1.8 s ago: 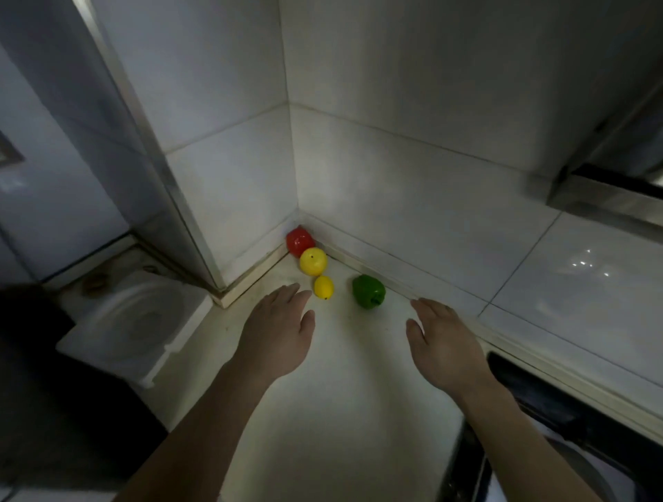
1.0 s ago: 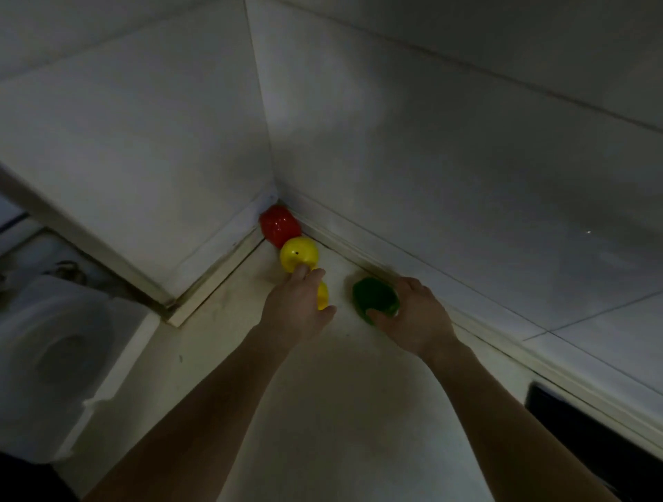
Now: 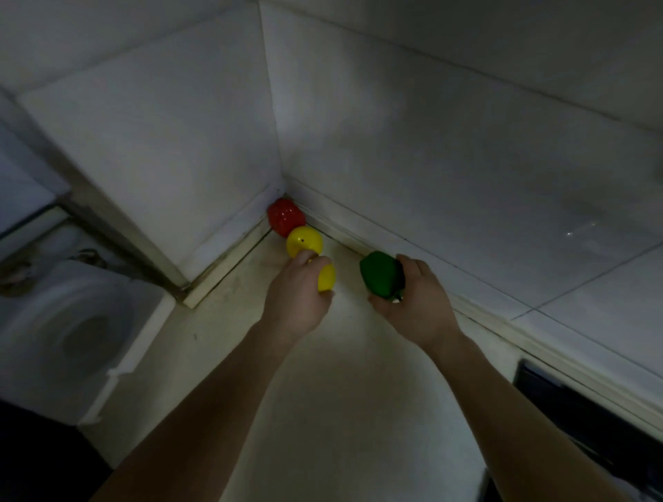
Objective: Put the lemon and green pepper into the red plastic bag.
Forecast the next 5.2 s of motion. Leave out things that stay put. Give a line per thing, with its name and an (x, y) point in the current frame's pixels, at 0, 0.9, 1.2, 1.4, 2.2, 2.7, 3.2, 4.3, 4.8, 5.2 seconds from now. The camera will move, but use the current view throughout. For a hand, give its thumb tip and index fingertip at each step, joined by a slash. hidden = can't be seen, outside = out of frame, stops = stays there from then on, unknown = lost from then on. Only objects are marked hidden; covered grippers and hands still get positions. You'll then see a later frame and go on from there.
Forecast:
small yellow lemon: (325, 276) (331, 435) outside outside hidden hidden hidden hidden hidden hidden
green bell pepper: (381, 274) (507, 425) outside outside hidden hidden hidden hidden hidden hidden
left hand: (334, 292)/(328, 260) (352, 469)/(346, 392) outside outside unknown
right hand: (371, 295)/(395, 255) outside/(592, 422) outside outside unknown

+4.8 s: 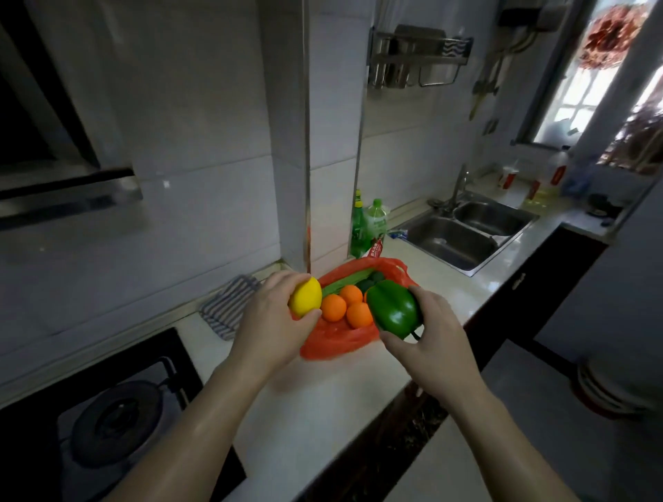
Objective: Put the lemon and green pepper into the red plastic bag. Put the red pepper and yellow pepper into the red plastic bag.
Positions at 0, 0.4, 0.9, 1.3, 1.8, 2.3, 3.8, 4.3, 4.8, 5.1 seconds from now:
small yellow lemon: (306, 296) (315, 278) (307, 271) (310, 284) (314, 303) (314, 311) stops
green bell pepper: (394, 307) (383, 282) (356, 277) (345, 295) (336, 309) (335, 316) (340, 321) stops
left hand: (318, 310)/(310, 274) (327, 289)/(317, 259) (317, 277)/(307, 256) (318, 289)/(310, 272) (320, 306)/(314, 290) (319, 316)/(315, 298) (327, 280)/(307, 269) (328, 260)/(303, 254) (303, 274)/(285, 265) (291, 279)/(265, 275)
right hand: (381, 333)/(405, 283) (378, 303)/(390, 261) (353, 293)/(361, 259) (346, 307)/(342, 278) (338, 318)/(333, 294) (339, 328)/(332, 302) (362, 285)/(358, 261) (369, 248)/(362, 232) (366, 246)/(360, 238) (348, 245)/(335, 234)

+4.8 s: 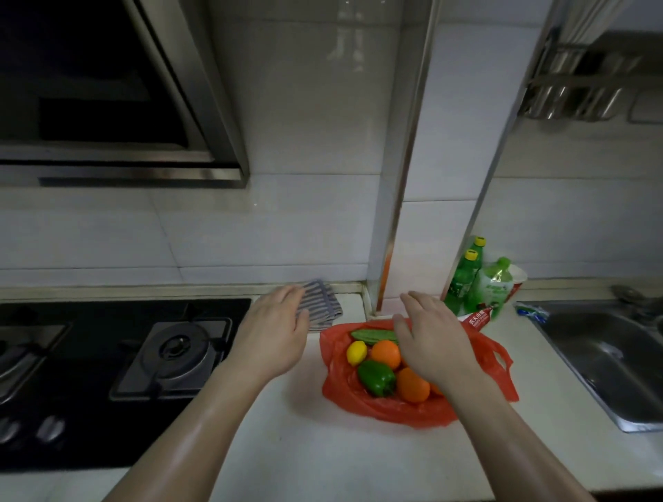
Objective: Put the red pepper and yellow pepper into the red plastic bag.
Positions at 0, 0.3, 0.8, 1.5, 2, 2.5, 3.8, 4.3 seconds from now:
left hand: (305, 309)/(303, 292) (275, 309)/(270, 293) (141, 341)/(135, 315) outside outside outside outside outside
right hand: (398, 312)/(404, 299) (367, 301)/(372, 282) (261, 310)/(271, 286) (49, 339)/(84, 306) outside outside outside outside

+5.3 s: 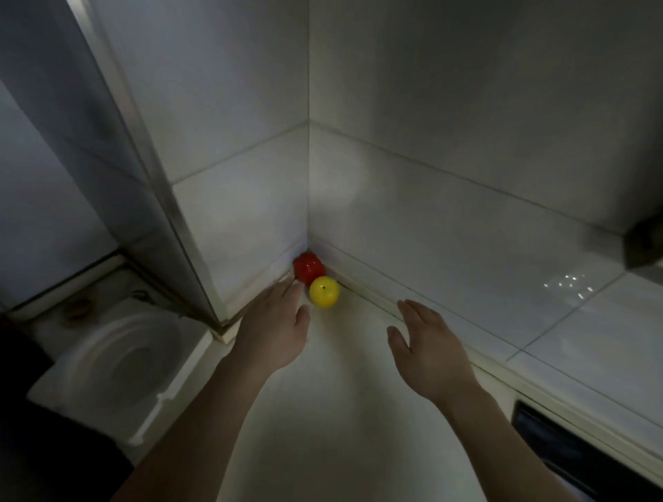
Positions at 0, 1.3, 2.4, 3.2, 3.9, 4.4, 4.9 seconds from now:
red bell pepper: (308, 268) (316, 267) (318, 292) (352, 403) outside hidden hidden
round yellow pepper: (324, 292) (323, 289) (369, 305) (503, 424) outside hidden hidden
left hand: (307, 303)/(301, 278) (313, 274)/(316, 253) (318, 302)/(314, 267) (349, 414)/(340, 349) outside/(382, 487) unknown
right hand: (392, 324)/(401, 295) (317, 298)/(328, 269) (355, 330)/(381, 282) (468, 477)/(545, 376) outside unknown

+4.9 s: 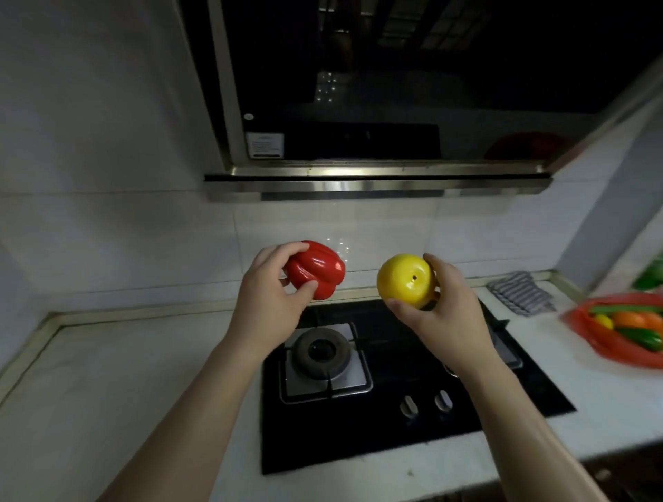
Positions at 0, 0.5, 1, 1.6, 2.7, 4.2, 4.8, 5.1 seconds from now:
red bell pepper: (315, 270) (414, 272) (581, 299) outside outside (654, 311) (621, 314) (621, 317)
round yellow pepper: (405, 282) (516, 307) outside outside outside outside (658, 315) (658, 318)
left hand: (314, 284)/(309, 245) (417, 283)/(417, 245) (591, 312)/(605, 275) outside outside outside (641, 305)/(630, 291) (636, 305)/(632, 293)
right hand: (390, 301)/(424, 251) (494, 324)/(539, 284) outside outside outside outside outside/(656, 297) outside/(654, 300)

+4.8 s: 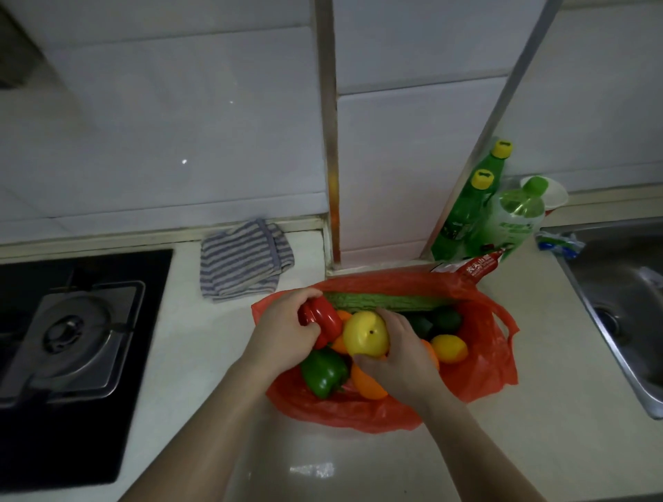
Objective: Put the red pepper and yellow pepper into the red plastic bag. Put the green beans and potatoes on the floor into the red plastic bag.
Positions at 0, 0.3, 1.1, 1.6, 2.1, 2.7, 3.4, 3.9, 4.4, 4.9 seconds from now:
left hand: (312, 325)/(322, 290) (304, 323)/(324, 295) (292, 318)/(310, 291) (292, 323)/(307, 290) (314, 314)/(310, 278) (276, 300)/(273, 247) (121, 309)/(154, 232) outside/(332, 369) outside unknown
right hand: (353, 351)/(378, 301) (349, 357)/(376, 307) (349, 356)/(384, 303) (350, 358)/(385, 303) (372, 353)/(410, 295) (376, 329)/(416, 281) (355, 423)/(410, 332) unknown

